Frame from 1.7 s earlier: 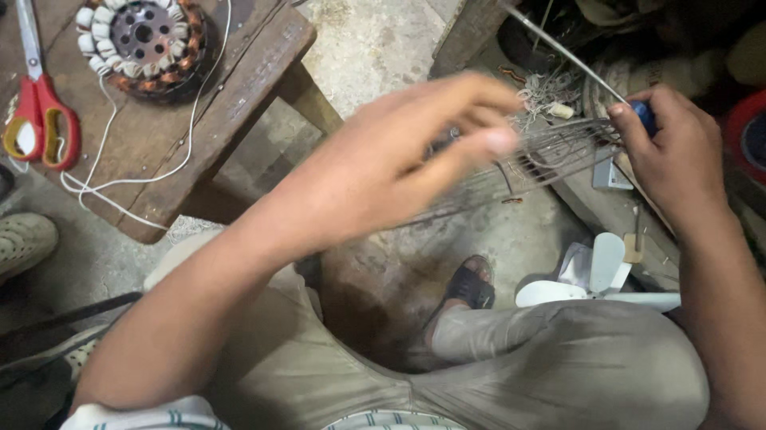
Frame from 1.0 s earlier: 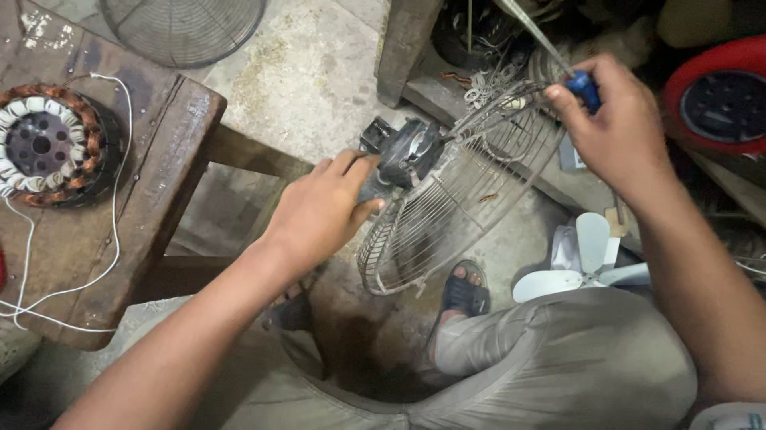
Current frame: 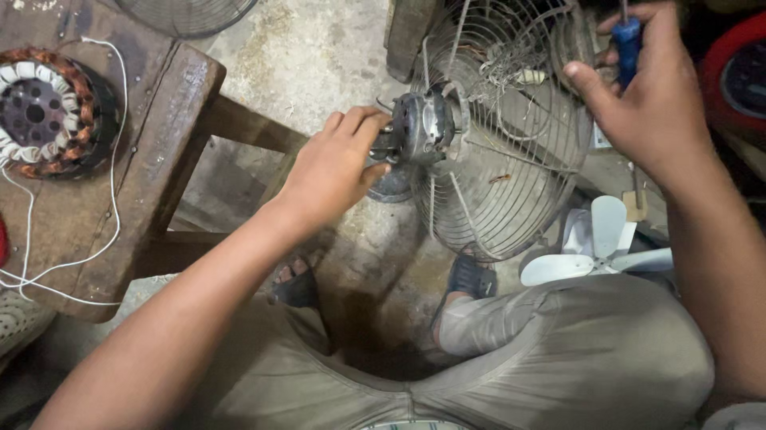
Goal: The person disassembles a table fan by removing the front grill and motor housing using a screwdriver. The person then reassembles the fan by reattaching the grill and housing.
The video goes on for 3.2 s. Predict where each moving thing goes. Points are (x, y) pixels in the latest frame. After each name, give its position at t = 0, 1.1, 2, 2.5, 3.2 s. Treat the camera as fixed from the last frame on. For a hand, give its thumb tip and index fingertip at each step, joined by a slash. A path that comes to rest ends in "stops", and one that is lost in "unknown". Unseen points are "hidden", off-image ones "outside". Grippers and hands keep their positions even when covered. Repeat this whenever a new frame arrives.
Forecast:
table fan with wire rear grill: (461, 131) (449, 120) (419, 138) (417, 138) (393, 105)
long blue-handled screwdriver: (626, 24) (600, 19) (540, 27) (551, 26) (582, 14)
left hand: (380, 172)/(385, 115) (379, 155)/(365, 115) (350, 185)/(340, 141) (351, 189)/(342, 143) (401, 206)/(373, 180)
right hand: (575, 72)/(620, 26) (577, 35)/(596, 18) (522, 29)/(540, 19) (533, 37)/(551, 28) (574, 55)/(584, 23)

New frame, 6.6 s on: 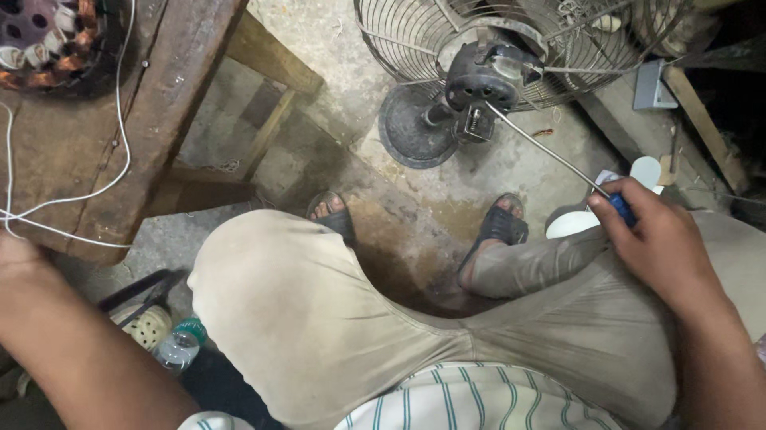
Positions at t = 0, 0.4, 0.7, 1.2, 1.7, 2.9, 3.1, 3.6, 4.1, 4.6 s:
table fan with wire rear grill: (485, 66) (485, 66) (485, 66) (485, 66) (485, 66) hidden hidden (456, 87) (452, 89) (451, 98)
long blue-handled screwdriver: (574, 171) (585, 180) (642, 130) (713, 82) (683, 97) (622, 118) (624, 120) (633, 153) (622, 148) (618, 164)
right hand: (594, 205)/(604, 195) (607, 208)/(625, 202) (656, 161)/(673, 161) (690, 125)/(712, 117) (663, 134)/(670, 130) (651, 154)/(670, 117) (650, 155)/(668, 121) (660, 184)/(670, 140) (693, 168)/(676, 160) (640, 177)/(638, 176)

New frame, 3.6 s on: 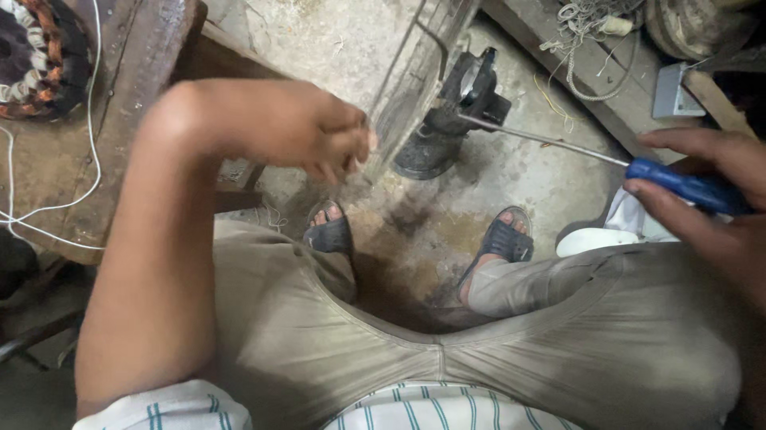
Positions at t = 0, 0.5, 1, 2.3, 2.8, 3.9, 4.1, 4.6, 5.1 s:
table fan with wire rear grill: (440, 90) (440, 92) (440, 100) (435, 102) (430, 97) (432, 104) stops
long blue-handled screwdriver: (604, 158) (617, 150) (582, 170) (539, 177) (512, 185) (530, 185) (524, 184) (525, 183) (496, 183)
left hand: (374, 145)/(355, 154) (390, 184)/(372, 183) (391, 194)/(373, 193) (390, 195)/(372, 187) (381, 192)/(356, 191) stops
right hand: (632, 191)/(645, 144) (690, 173)/(679, 163) (599, 184)/(606, 183) (545, 217)/(558, 202) (514, 227)/(535, 218) (541, 224)/(555, 212) (536, 215)/(557, 218) (532, 224)/(553, 219) (499, 227)/(530, 204)

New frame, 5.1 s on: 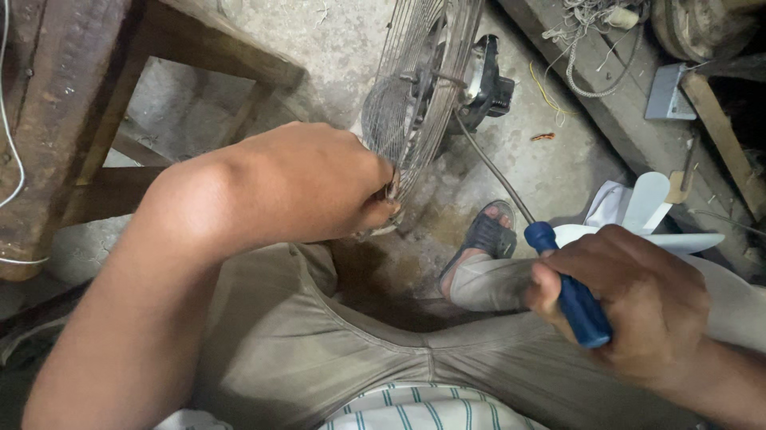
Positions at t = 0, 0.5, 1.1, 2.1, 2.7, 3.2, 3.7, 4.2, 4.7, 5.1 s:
long blue-handled screwdriver: (528, 217) (557, 206) (556, 212) (561, 217) (544, 214) (533, 197) (515, 199) (521, 210) (505, 223) (521, 210)
left hand: (387, 212)/(352, 203) (385, 209)/(355, 198) (386, 210)/(358, 201) (384, 215)/(350, 209) (381, 213)/(346, 207) (380, 214)/(349, 201) (381, 214)/(353, 204) (384, 234)/(361, 226) (388, 231)/(365, 225) (394, 234)/(369, 225)
right hand: (524, 269)/(568, 251) (571, 238)/(583, 231) (577, 242)/(583, 243) (573, 259)/(594, 257) (553, 264)/(553, 255) (528, 340)/(503, 310) (631, 417)/(591, 309) (592, 348)/(596, 322) (558, 358)/(554, 331) (585, 345)/(581, 323)

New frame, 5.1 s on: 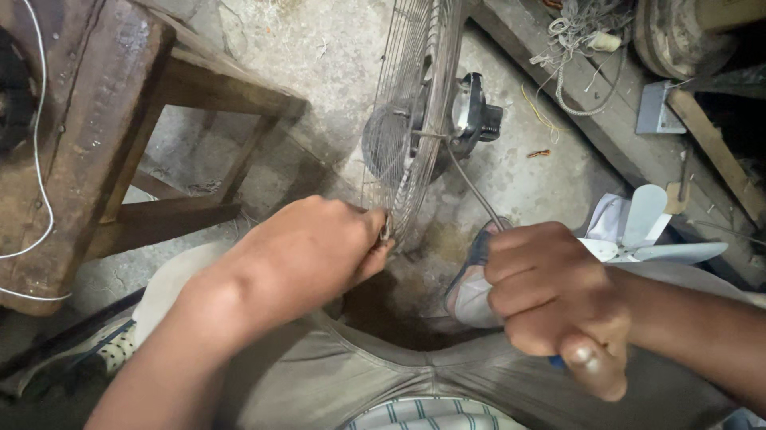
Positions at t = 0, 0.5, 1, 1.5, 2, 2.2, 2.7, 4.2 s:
long blue-handled screwdriver: (498, 225) (503, 234) (504, 237) (532, 246) (533, 264) (531, 259) (533, 264) (540, 269)
left hand: (386, 252)/(363, 244) (380, 265)/(362, 252) (384, 272)/(366, 259) (383, 262)/(375, 243) (388, 117)/(378, 97) (406, 126)/(393, 79) (422, 157)/(420, 97) (435, 181)/(437, 82)
right hand: (558, 348)/(561, 330) (524, 362)/(569, 349) (546, 383)/(581, 353) (585, 359)/(590, 356) (567, 376)/(580, 373) (559, 367)/(574, 366) (568, 383)/(582, 378) (599, 419)/(581, 374)

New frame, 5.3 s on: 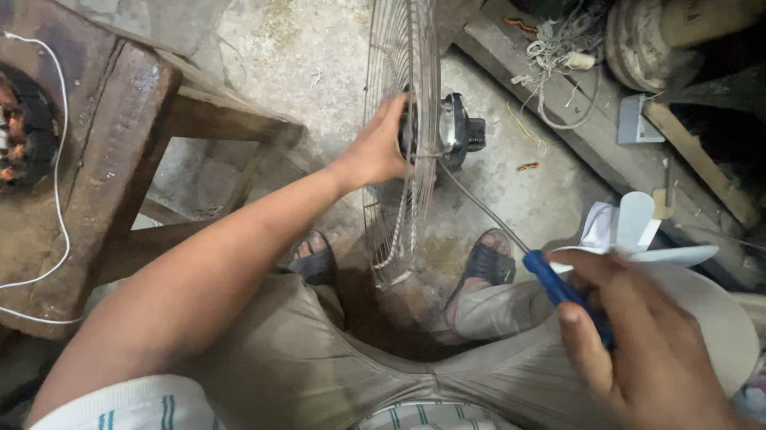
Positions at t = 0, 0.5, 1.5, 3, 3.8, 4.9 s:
long blue-handled screwdriver: (521, 245) (544, 226) (535, 217) (540, 213) (517, 263) (520, 263)
left hand: (419, 175)/(411, 93) (429, 170)/(405, 86) (432, 178)/(413, 101) (436, 174)/(404, 96) (433, 181)/(396, 99) (412, 174)/(388, 103)
right hand: (557, 307)/(559, 264) (549, 252)/(572, 251) (579, 269)/(579, 264) (572, 267)/(574, 249) (526, 272)/(514, 303) (524, 264)/(514, 296)

